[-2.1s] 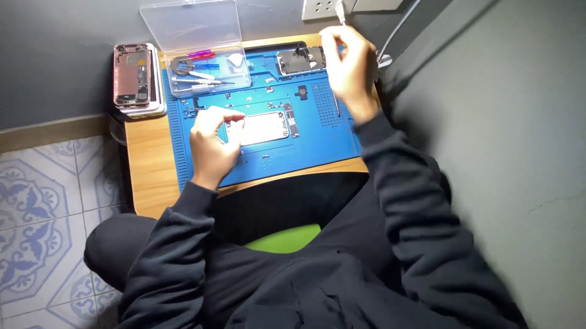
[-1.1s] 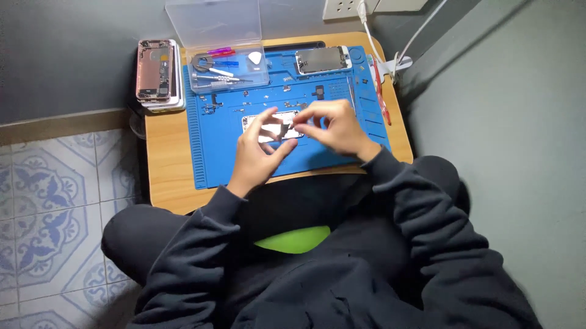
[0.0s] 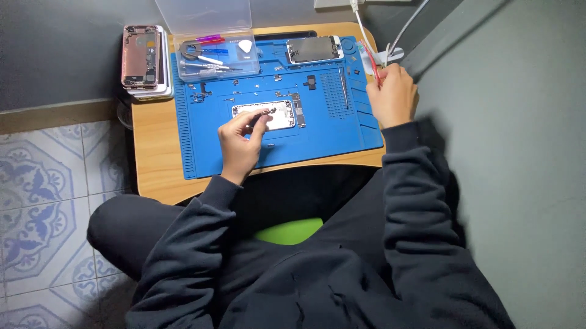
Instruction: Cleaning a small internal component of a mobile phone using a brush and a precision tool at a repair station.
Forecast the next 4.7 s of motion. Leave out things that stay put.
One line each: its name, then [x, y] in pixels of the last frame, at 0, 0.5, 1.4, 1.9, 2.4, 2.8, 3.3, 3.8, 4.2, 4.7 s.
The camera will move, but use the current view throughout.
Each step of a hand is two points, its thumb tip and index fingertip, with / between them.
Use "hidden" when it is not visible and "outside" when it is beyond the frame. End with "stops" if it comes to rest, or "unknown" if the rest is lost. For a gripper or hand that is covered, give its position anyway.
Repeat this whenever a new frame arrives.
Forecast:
red-handled toothbrush: [375, 70] [284, 124] stops
small black phone flex-cable component: [262, 114] [251, 119] [253, 124] [248, 123] [250, 124] [252, 122] [250, 125] [249, 122] [251, 122] [247, 113]
left hand: [267, 115]/[270, 111] [258, 117]/[257, 123] [257, 118]/[258, 122] [255, 118]/[253, 124] [257, 118]/[254, 125] [257, 118]/[253, 126] [258, 119]/[253, 127] [257, 117]/[252, 126] [259, 116]/[255, 124] [250, 113]/[260, 118]
right hand: [377, 84]/[382, 80] [294, 136]/[282, 118] [294, 137]/[284, 116] [293, 138]/[282, 118] [293, 138]/[283, 120] [295, 138]/[285, 120] [292, 140]/[283, 121] [291, 139]/[283, 121] [292, 139]/[284, 122] [295, 135]/[284, 120]

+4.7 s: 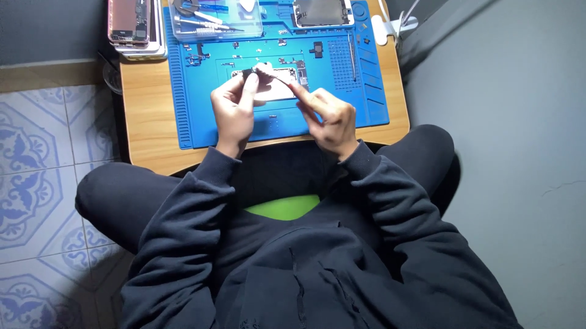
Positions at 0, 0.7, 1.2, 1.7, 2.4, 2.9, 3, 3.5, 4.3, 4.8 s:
red-handled toothbrush: [293, 87] [303, 80] [292, 90] [295, 90] [291, 92] [296, 86] [295, 87] [297, 86] [294, 91] [309, 76]
small black phone flex-cable component: [250, 74] [246, 79] [238, 77] [237, 77] [239, 80] [239, 77] [237, 78] [241, 75] [241, 82] [240, 79]
left hand: [253, 75]/[263, 81] [245, 78]/[255, 84] [238, 76]/[246, 79] [239, 75]/[247, 80] [252, 71]/[253, 77] [256, 75]/[257, 70] [257, 77]/[257, 69] [260, 76]/[258, 75] [259, 78]/[256, 73] [256, 79]/[253, 74]
right hand: [301, 102]/[290, 84] [307, 96]/[299, 75] [303, 101]/[292, 83] [303, 101]/[293, 85] [299, 105]/[288, 88] [301, 100]/[297, 82] [302, 100]/[297, 81] [302, 101]/[298, 79] [299, 106]/[295, 85] [307, 97]/[307, 75]

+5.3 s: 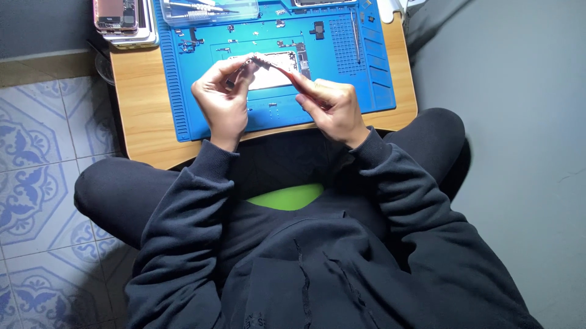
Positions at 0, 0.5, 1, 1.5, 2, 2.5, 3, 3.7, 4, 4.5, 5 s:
left hand: [254, 65]/[250, 60] [254, 67]/[253, 61] [246, 76]/[255, 63] [251, 66]/[251, 62] [256, 67]/[252, 61] [259, 68]/[255, 64] [259, 68]/[254, 65] [256, 66]/[253, 62] [254, 65]/[250, 61] [254, 64]/[251, 62] [252, 69]/[251, 67]

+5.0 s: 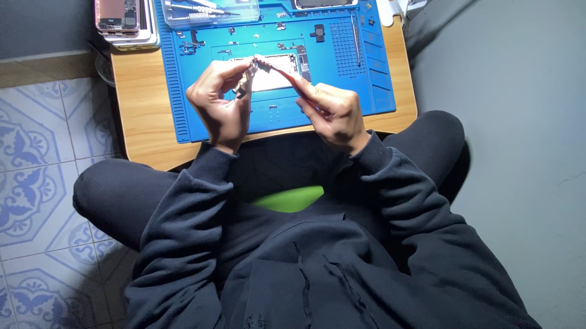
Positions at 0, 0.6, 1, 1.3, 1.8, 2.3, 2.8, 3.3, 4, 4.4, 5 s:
red-handled toothbrush: [292, 80] [294, 79] [300, 72] [294, 79] [307, 68] [313, 65] [304, 82] [313, 74] [302, 85] [302, 81] [305, 79]
small black phone flex-cable component: [244, 80] [240, 75] [242, 73] [241, 59] [263, 69] [275, 76] [286, 101] [299, 85] [270, 89] stops
left hand: [252, 69]/[251, 67] [254, 67]/[250, 63] [251, 68]/[247, 61] [265, 71]/[255, 55] [287, 88]/[280, 78] [290, 96]/[284, 68] [284, 91]/[292, 89] [274, 77]/[288, 75] [272, 73]/[280, 71] stops
right hand: [299, 100]/[296, 76] [299, 99]/[296, 75] [303, 90]/[301, 67] [302, 94]/[299, 72] [313, 85]/[302, 67] [320, 80]/[310, 59] [292, 100]/[292, 107] [292, 92]/[297, 103] [305, 93]/[303, 81] [306, 89]/[305, 74] [311, 87]/[309, 83]

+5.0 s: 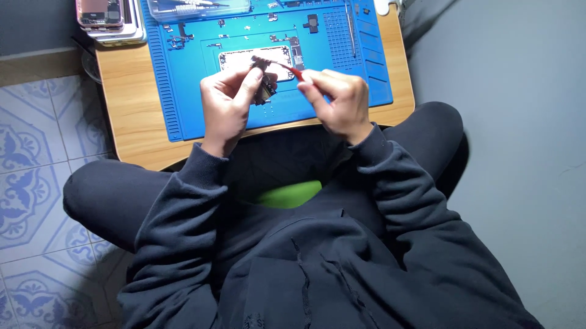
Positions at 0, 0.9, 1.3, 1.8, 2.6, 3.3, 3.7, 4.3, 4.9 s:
red-handled toothbrush: [298, 73] [298, 76] [305, 66] [299, 73] [300, 76] [298, 78] [307, 69] [296, 82] [305, 86]
left hand: [262, 70]/[271, 66] [262, 73]/[270, 67] [266, 76]/[270, 71] [266, 77]/[272, 75] [261, 71]/[269, 68] [266, 75]/[277, 75] [263, 73]/[272, 68] [266, 80]/[264, 55] [269, 93]/[269, 60]
right hand: [304, 82]/[302, 77] [302, 84]/[302, 69] [306, 79]/[306, 65] [300, 82]/[305, 72] [301, 84]/[302, 74] [300, 87]/[300, 75] [309, 80]/[309, 68] [300, 87]/[300, 79] [307, 89]/[304, 81]

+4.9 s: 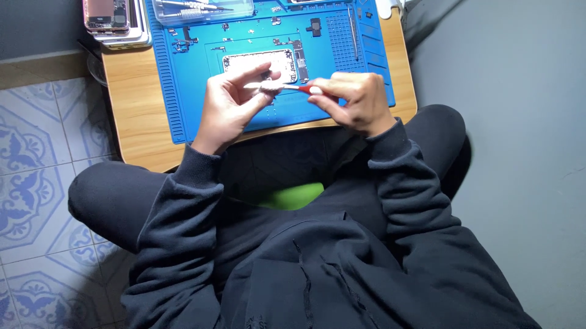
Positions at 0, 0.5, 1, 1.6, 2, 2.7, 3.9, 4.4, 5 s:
red-handled toothbrush: [307, 89] [311, 90] [316, 92] [304, 75] [307, 61] [305, 76] [303, 83] [306, 74] [307, 77]
small black phone flex-cable component: [272, 86] [276, 89] [278, 91] [266, 77] stops
left hand: [272, 96]/[271, 63] [283, 103]/[280, 67] [281, 106]/[280, 70] [267, 89]/[267, 57] [269, 90]/[264, 56] [268, 89]/[264, 57] [270, 93]/[265, 55] stops
right hand: [309, 92]/[306, 84] [314, 94]/[311, 87] [319, 95]/[318, 89] [308, 76]/[305, 68] [312, 72]/[311, 62] [310, 81]/[306, 69] [310, 87]/[307, 80] [312, 84]/[307, 73] [314, 85]/[312, 76]

